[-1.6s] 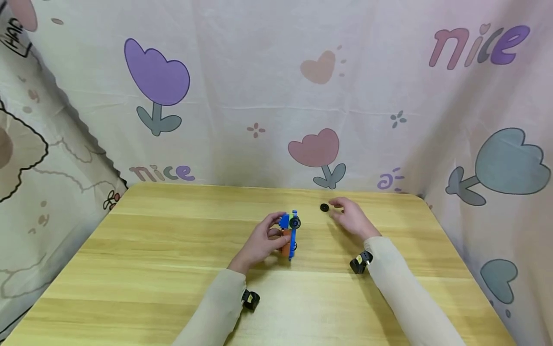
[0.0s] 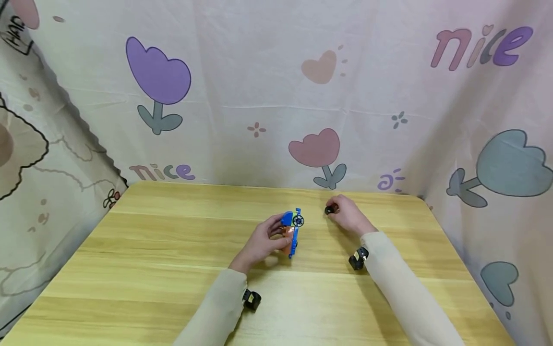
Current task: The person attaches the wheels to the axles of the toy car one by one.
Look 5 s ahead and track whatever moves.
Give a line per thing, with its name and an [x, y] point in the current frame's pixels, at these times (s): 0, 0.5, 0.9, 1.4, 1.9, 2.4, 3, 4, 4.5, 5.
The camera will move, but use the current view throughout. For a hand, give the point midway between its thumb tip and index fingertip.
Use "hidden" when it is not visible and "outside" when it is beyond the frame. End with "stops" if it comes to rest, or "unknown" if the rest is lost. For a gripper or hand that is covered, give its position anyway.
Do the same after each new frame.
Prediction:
black toy wheel: [330, 210] [333, 215] [332, 219] [331, 225] [328, 230] [323, 234] [310, 240] [299, 242] stops
right hand: [324, 211] [328, 217] [327, 220] [325, 226] [322, 233] [317, 237] [304, 244] [292, 246] [289, 245] [294, 241]

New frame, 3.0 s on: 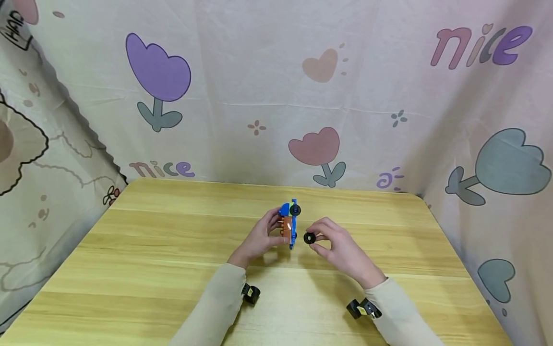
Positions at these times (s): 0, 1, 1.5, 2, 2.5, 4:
black toy wheel: [309, 237] [298, 239] [297, 240] [297, 241] [296, 242] [303, 225]
left hand: [281, 224] [284, 226] [286, 223] [285, 224] [286, 223] [272, 217]
right hand: [303, 242] [291, 243] [289, 243] [293, 239] [291, 242] [301, 236]

